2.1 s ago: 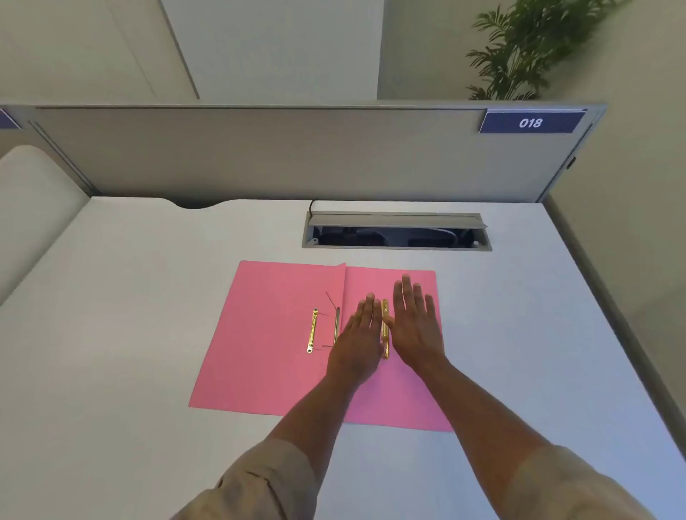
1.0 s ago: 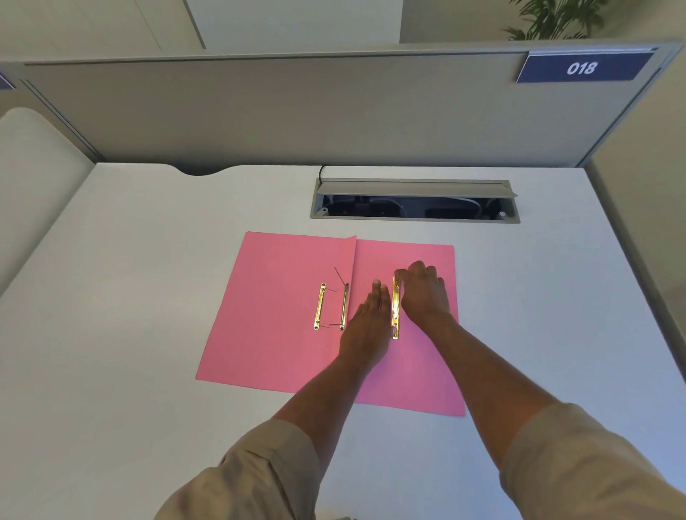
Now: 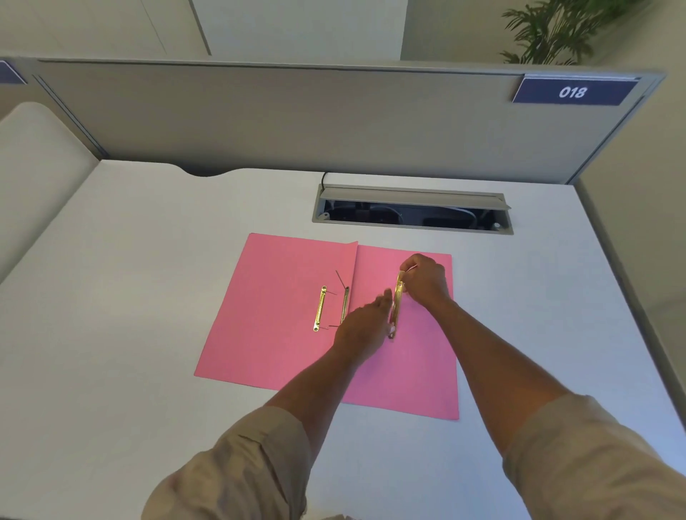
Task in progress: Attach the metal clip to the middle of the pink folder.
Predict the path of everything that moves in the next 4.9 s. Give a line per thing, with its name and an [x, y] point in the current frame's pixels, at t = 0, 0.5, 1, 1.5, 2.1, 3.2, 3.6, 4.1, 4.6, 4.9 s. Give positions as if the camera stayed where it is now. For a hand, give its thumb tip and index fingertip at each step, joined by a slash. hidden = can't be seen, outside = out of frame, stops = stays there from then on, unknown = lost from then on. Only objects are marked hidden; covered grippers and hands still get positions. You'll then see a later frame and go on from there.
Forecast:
gold metal clip bar: [397, 303] [348, 286] [319, 292] [321, 291] [325, 294] [328, 295] [327, 292] [328, 294] [334, 303] [338, 308]
left hand: [386, 321]/[387, 291] [345, 277]/[351, 285] [319, 289]/[325, 294] [319, 289]/[324, 293] [324, 290]/[328, 295] [328, 292]/[331, 294] [327, 290]/[331, 292] [327, 291]/[331, 292] [336, 301]/[337, 303] [341, 305]/[341, 306]
right hand: [410, 273]/[403, 271] [360, 251]/[358, 249] [349, 277]/[349, 273] [339, 285]/[336, 280] [341, 287]/[334, 285] [341, 327]/[334, 321] [341, 318]/[330, 316] [334, 320]/[325, 319] [349, 316]/[345, 318] [343, 319]/[345, 321]

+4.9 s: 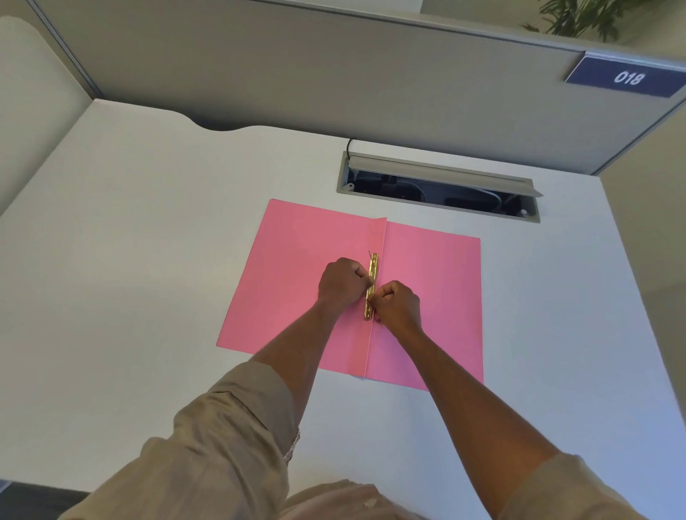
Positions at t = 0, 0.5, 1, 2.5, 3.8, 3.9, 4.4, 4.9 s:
left hand: [370, 283]/[370, 284] [368, 289]/[374, 269] [365, 284]/[376, 278] [368, 292]/[374, 280] [366, 288]/[374, 282] [366, 289]/[375, 281] [366, 293]/[376, 282] [373, 301]/[374, 280]
right hand: [373, 297]/[375, 300] [373, 297]/[379, 302] [389, 287]/[386, 286] [379, 259]/[380, 258] [380, 312]/[378, 311] [376, 312]/[373, 313] stops

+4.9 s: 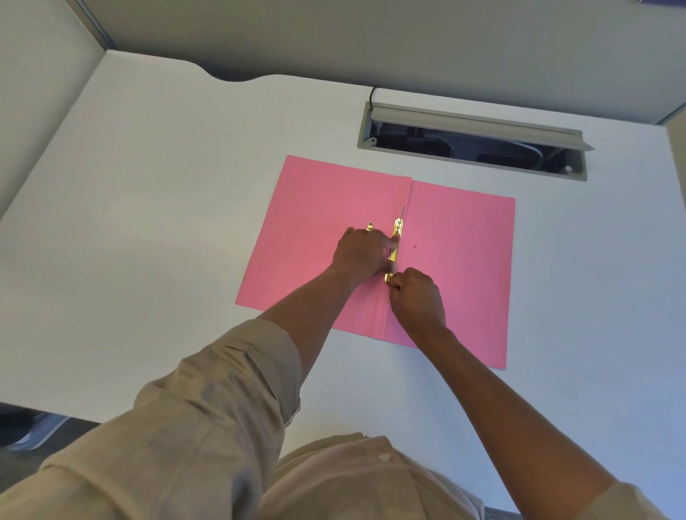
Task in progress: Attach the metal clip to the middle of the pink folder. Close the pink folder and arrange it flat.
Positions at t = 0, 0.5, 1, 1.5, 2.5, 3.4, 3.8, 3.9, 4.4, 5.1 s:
pink folder: [388, 255] [388, 255] [388, 255] [388, 255] [388, 255] [394, 255] [421, 265] [434, 270] [485, 280] [461, 273]
left hand: [393, 264]/[395, 242] [393, 266]/[396, 240] [393, 266]/[395, 241] [396, 265]/[395, 241] [282, 240]/[268, 221] [274, 199]/[274, 197] [355, 189]/[350, 212] [390, 193]/[383, 214] [513, 223]/[510, 230] [524, 293]/[517, 295]
right hand: [398, 279]/[390, 280] [396, 289]/[387, 292] [402, 300]/[393, 301] [425, 271]/[446, 244] [425, 271]/[444, 244] [425, 271]/[444, 244] [424, 272]/[445, 244] [424, 272]/[445, 243] [503, 282]/[518, 256] [520, 292]/[539, 263]

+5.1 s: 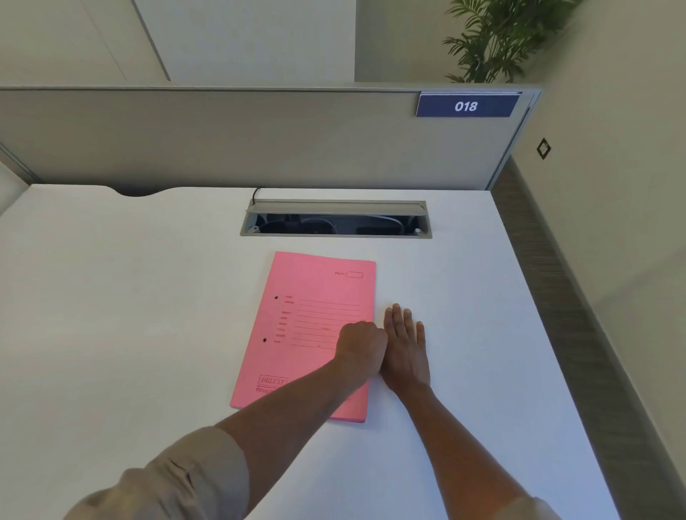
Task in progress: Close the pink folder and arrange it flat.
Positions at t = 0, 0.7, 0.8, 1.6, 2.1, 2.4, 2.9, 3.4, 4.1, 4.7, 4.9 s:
pink folder: [312, 330] [310, 330] [310, 330] [306, 332] [300, 334] [274, 327] [188, 295] [167, 249] [188, 236] stops
left hand: [368, 340]/[367, 344] [366, 341]/[371, 327] [356, 337]/[364, 323] [248, 343]/[249, 329] [244, 345]/[254, 315] [217, 336]/[222, 303] [127, 311]/[137, 288] [116, 258]/[114, 241] [145, 242]/[138, 230] [167, 231]/[162, 213] [184, 237]/[176, 215]
right hand: [382, 341]/[393, 312] [384, 335]/[392, 310] [381, 335]/[391, 308] [353, 348]/[354, 335] [348, 351]/[362, 320] [330, 331]/[348, 312] [244, 293]/[253, 275] [212, 249]/[222, 234] [227, 237]/[232, 232] [207, 234]/[218, 219] [197, 242]/[214, 217]

